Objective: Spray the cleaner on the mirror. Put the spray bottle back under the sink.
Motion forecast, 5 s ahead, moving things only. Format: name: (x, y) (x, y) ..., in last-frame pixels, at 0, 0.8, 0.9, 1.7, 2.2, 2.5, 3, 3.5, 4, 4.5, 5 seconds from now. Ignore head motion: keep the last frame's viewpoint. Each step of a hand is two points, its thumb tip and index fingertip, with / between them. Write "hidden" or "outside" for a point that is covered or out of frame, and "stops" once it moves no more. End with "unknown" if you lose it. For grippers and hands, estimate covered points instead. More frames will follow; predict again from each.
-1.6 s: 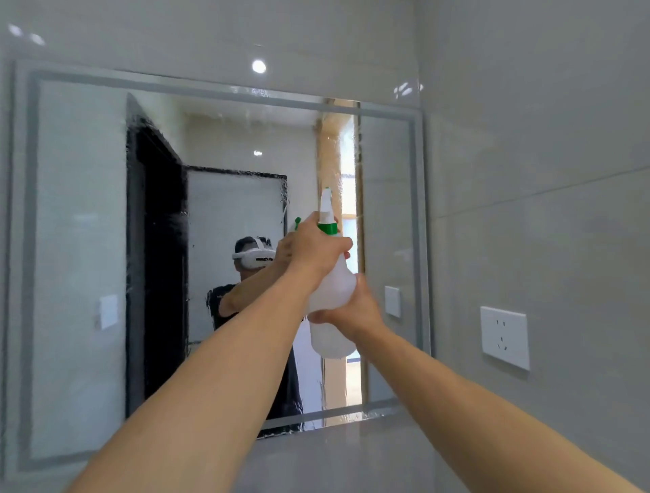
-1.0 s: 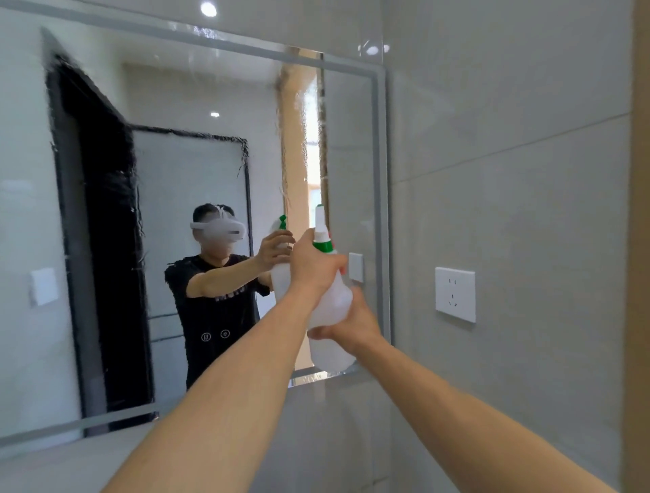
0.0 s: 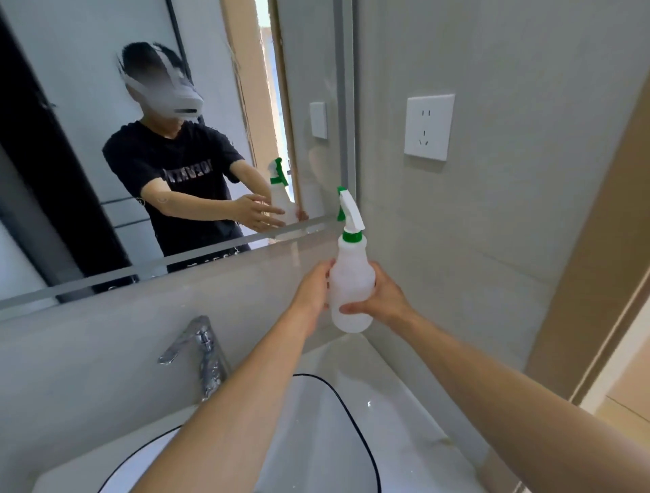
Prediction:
white spray bottle with green nozzle: (351, 272) (386, 366) (387, 372) (385, 377) (385, 377) hidden hidden hidden hidden hidden hidden
left hand: (332, 262)/(348, 265) (362, 349)/(376, 365) (363, 354)/(377, 369) (334, 331)/(344, 345) (234, 238)/(251, 240) (34, 233)/(71, 230) outside outside outside unknown
right hand: (338, 312)/(356, 273) (385, 399)/(392, 367) (388, 403)/(393, 371) (404, 361)/(397, 347) (335, 239)/(328, 239) (143, 246)/(137, 242) outside outside outside unknown

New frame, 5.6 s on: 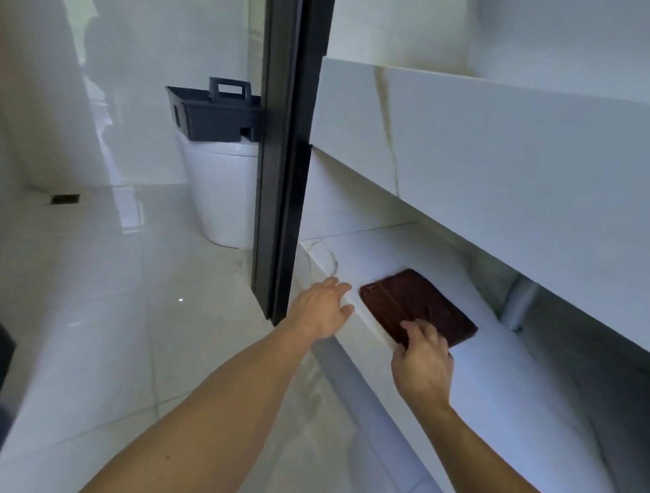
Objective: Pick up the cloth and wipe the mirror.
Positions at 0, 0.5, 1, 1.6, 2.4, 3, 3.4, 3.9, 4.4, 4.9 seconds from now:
folded brown cloth: (416, 307) (424, 312) (421, 316) (416, 319) (333, 285) hidden hidden hidden hidden hidden
left hand: (352, 303)/(349, 282) (386, 329)/(410, 311) (362, 329)/(401, 314) (365, 341)/(390, 322) (318, 240)/(331, 244) unknown
right hand: (404, 346)/(404, 322) (395, 358)/(418, 334) (399, 359)/(413, 342) (416, 355)/(411, 351) (371, 267)/(362, 265) unknown

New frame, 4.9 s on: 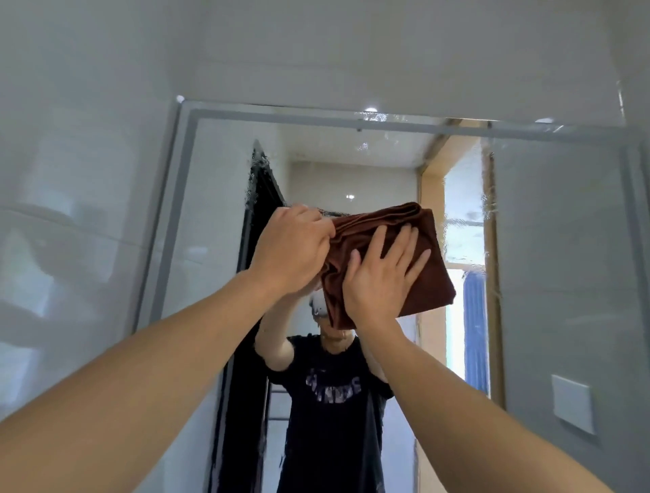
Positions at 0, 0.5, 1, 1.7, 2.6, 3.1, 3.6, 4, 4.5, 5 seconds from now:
folded brown cloth: (386, 264) (377, 226) (384, 212) (376, 264) (331, 269) (264, 280) (289, 212) (359, 203) (294, 158) (250, 174)
left hand: (324, 230)/(329, 237) (292, 213)/(289, 203) (305, 199)/(304, 180) (302, 238)/(303, 226) (225, 261)/(232, 249) (176, 276)/(191, 264) (183, 243)/(190, 219) (228, 231)/(232, 214) (196, 246)/(202, 228) (166, 232)/(172, 213)
right hand: (356, 254)/(381, 231) (343, 228)/(350, 190) (352, 216)/(356, 179) (350, 274)/(342, 233) (307, 280)/(295, 240) (229, 296)/(236, 252) (248, 221)/(253, 183) (330, 204)/(336, 166) (261, 154)/(270, 114) (215, 181)/(214, 138)

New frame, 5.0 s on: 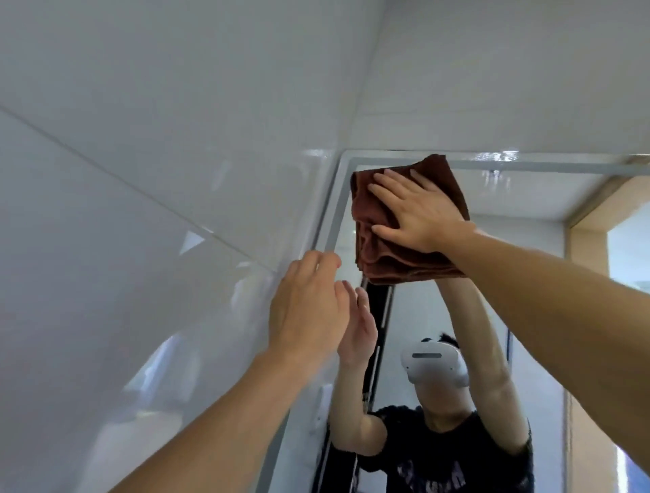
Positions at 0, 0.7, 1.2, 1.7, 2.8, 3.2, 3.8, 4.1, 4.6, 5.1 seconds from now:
folded brown cloth: (408, 221) (348, 285) (340, 450) outside outside outside outside outside outside outside
left hand: (333, 276)/(338, 257) (286, 243)/(301, 220) (260, 384)/(280, 353) (231, 471)/(249, 443) outside (448, 422)/(446, 391) outside outside outside outside
right hand: (374, 226)/(373, 183) (303, 295)/(317, 245) (293, 468)/(305, 388) outside/(247, 492) outside (523, 486)/(550, 414) outside outside outside outside

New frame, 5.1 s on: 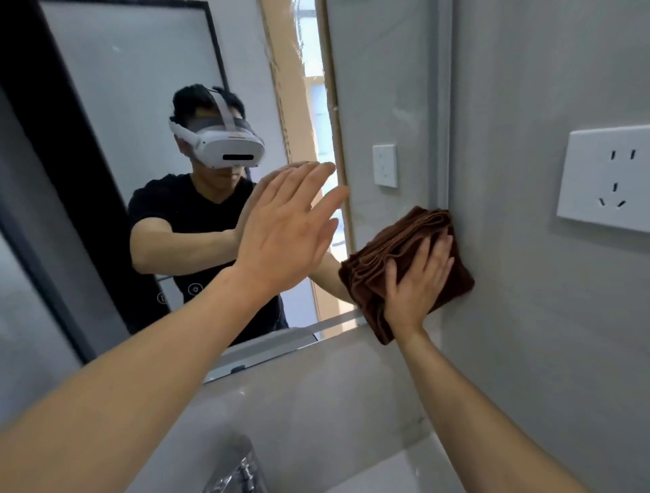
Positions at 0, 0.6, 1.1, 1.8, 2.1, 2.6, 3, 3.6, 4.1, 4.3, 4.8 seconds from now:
folded brown cloth: (406, 272) (176, 31) (122, 0) outside outside outside outside outside outside outside outside
left hand: (327, 213)/(336, 188) outside outside outside outside outside outside outside outside outside outside
right hand: (392, 251)/(424, 236) (133, 8)/outside outside outside outside outside outside outside (446, 7)/outside (448, 57)/outside (460, 133)/(449, 79)

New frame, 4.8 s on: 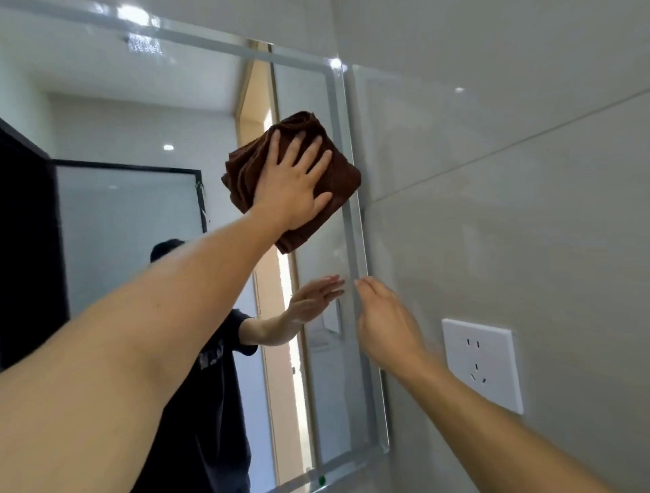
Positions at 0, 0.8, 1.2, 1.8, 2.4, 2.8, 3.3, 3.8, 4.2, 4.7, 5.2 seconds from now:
folded brown cloth: (290, 180) (302, 320) (203, 158) (113, 102) (255, 188) (267, 248) (322, 305) (343, 430) (229, 370) (264, 483) (259, 282)
left hand: (331, 191)/(327, 149) (337, 338)/(336, 292) (238, 164)/(225, 115) (160, 100)/(132, 46) (293, 201)/(300, 170) (312, 252)/(298, 208) (358, 321)/(358, 279) (349, 481)/(364, 422) (258, 393)/(269, 338) outside/(296, 469) (294, 288)/(283, 242)
right hand: (369, 312)/(358, 272) (365, 324)/(349, 294) (331, 300)/(315, 271) (234, 146)/(227, 107) (291, 162)/(275, 127) (325, 236)/(313, 210) (373, 278)/(365, 255) (367, 329)/(363, 306) (327, 307)/(320, 282) (346, 330)/(336, 304) (348, 300)/(336, 273)

